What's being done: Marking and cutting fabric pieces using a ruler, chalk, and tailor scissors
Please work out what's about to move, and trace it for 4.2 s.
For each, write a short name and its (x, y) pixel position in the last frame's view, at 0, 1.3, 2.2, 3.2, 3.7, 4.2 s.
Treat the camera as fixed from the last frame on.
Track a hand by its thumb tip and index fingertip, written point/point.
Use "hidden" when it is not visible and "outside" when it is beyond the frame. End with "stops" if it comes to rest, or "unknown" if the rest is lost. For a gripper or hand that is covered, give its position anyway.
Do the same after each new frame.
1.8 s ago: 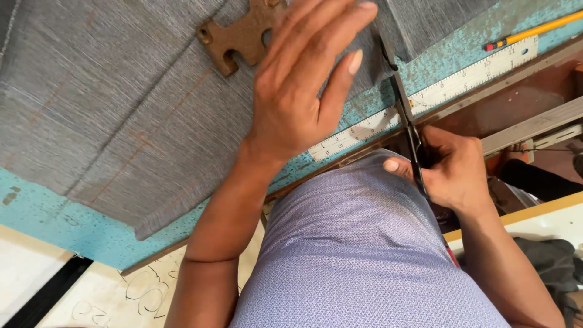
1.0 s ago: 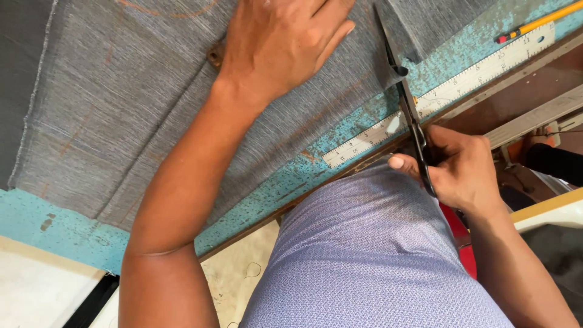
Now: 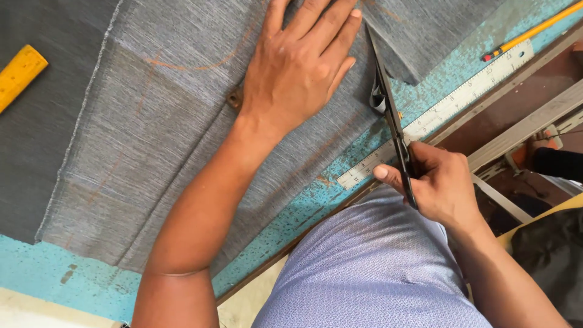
black-handled tailor scissors: (394, 120) (366, 112) (360, 102) (371, 123) (372, 125) (378, 118)
left hand: (351, 58)/(357, 13) (352, 61)/(356, 12) (351, 60)/(357, 12) (355, 59)/(373, 10) (354, 61)/(387, 12) (352, 61)/(375, 29)
right hand: (375, 169)/(421, 181) (339, 149)/(361, 172) (330, 138)/(352, 168) (349, 157)/(337, 174) (342, 157)/(349, 180) (348, 144)/(358, 173)

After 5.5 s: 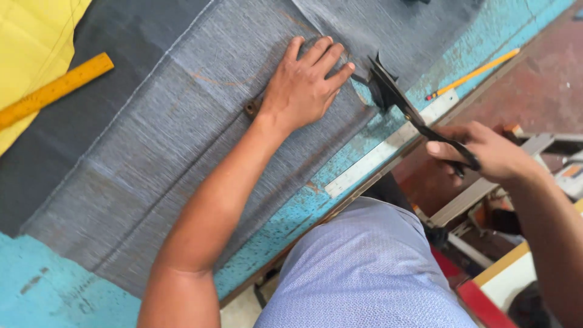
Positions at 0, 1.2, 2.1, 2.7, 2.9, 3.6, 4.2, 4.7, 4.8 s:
black-handled tailor scissors: (412, 114) (420, 96) (414, 92) (406, 86) (405, 85) (403, 82) (442, 89) (437, 85) (442, 82)
left hand: (337, 84)/(350, 66) (378, 98)/(367, 73) (378, 97)/(367, 73) (379, 97)/(369, 71) (380, 97)/(369, 71) (385, 98)/(372, 70) (403, 102)/(392, 76) (375, 71)/(367, 49) (374, 73)/(367, 52)
right hand: (427, 150)/(447, 168) (449, 132)/(479, 119) (438, 127)/(473, 109) (427, 123)/(466, 102) (426, 122)/(465, 105) (425, 119)/(454, 112) (474, 120)/(488, 121) (471, 117)/(496, 114) (477, 113)/(497, 111)

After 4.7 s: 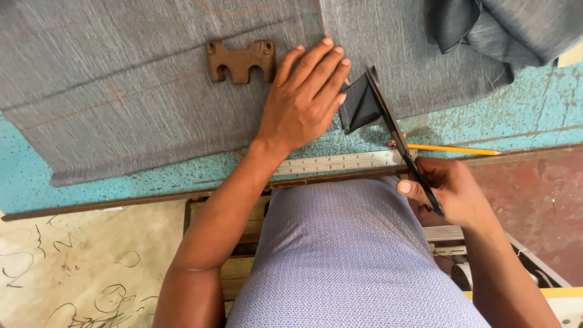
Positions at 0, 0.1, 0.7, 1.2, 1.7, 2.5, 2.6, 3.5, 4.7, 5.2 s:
black-handled tailor scissors: (398, 138) (403, 139) (402, 139) (394, 125) (396, 125) (400, 119) (402, 119) (413, 119) (403, 118) (393, 111)
left hand: (345, 89)/(347, 63) (345, 90)/(348, 65) (345, 91)/(346, 66) (340, 92)/(342, 68) (338, 91)/(341, 70) (357, 90)/(360, 64) (361, 91)/(362, 64) (364, 93)/(367, 66) (356, 91)/(360, 64) (344, 90)/(345, 66)
right hand: (400, 185)/(423, 197) (405, 186)/(425, 195) (418, 181)/(428, 199) (390, 170)/(423, 176) (391, 172)/(414, 179) (389, 167)/(431, 171) (388, 166)/(430, 172) (400, 166)/(432, 171) (391, 166)/(432, 171) (386, 158)/(426, 163)

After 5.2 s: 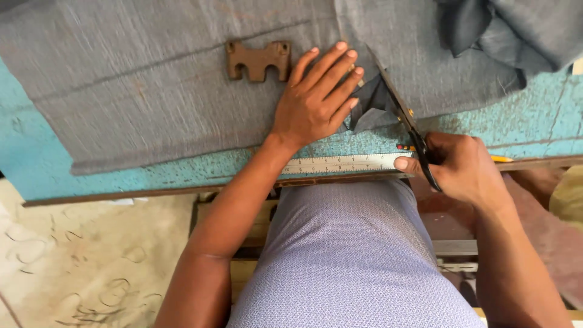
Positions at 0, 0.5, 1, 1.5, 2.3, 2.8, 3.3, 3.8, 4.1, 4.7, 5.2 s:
black-handled tailor scissors: (406, 117) (400, 111) (394, 101) (394, 100) (390, 91) (384, 80) (391, 88) (384, 75) (382, 68) (377, 58) (373, 49)
left hand: (358, 94)/(360, 71) (353, 94)/(352, 73) (351, 93)/(349, 72) (352, 98)/(352, 60) (323, 26)/(324, 9) (317, 28)/(322, 8) (318, 9)/outside unknown
right hand: (397, 163)/(438, 170) (391, 157)/(436, 162) (383, 147)/(424, 152) (387, 146)/(418, 153) (381, 139)/(422, 139) (371, 127)/(405, 135) (386, 138)/(426, 135) (375, 124)/(425, 120) (369, 117)/(421, 115) (364, 107)/(414, 108) (360, 100)/(408, 101)

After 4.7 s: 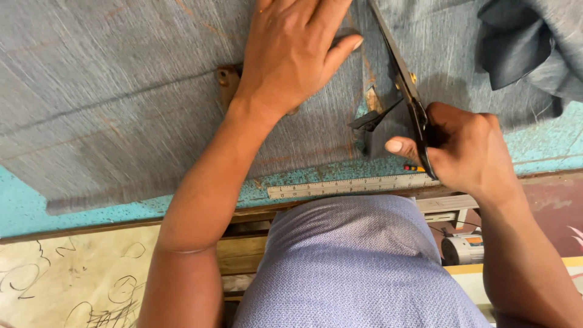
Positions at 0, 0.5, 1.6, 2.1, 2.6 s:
black-handled tailor scissors: (407, 84) (404, 75) (402, 65) (403, 55) (397, 59)
left hand: (359, 38)/(346, 2) (360, 41)/outside unknown
right hand: (390, 142)/(448, 146) (386, 135)/(443, 140) (378, 119)/(447, 129) (379, 113)/(446, 123) (377, 114)/(434, 133)

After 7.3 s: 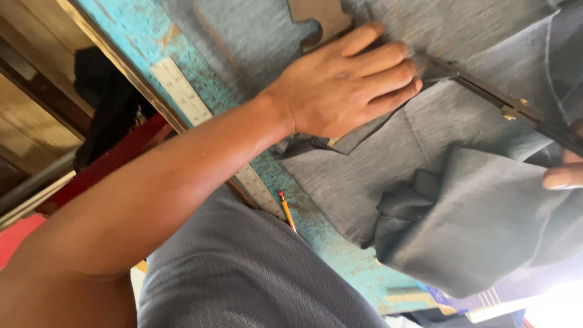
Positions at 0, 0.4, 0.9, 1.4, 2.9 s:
black-handled tailor scissors: (516, 108) (487, 132) (479, 133) (472, 125) (420, 115)
left hand: (400, 97)/(418, 81) (398, 101)/(419, 86) (395, 104)/(417, 89) (388, 108)/(419, 89) (413, 91)/(422, 78)
right hand: (537, 182)/(545, 186) (486, 196)/(520, 205) (469, 193)/(511, 207) (461, 185)/(501, 197) (393, 169)/(448, 182)

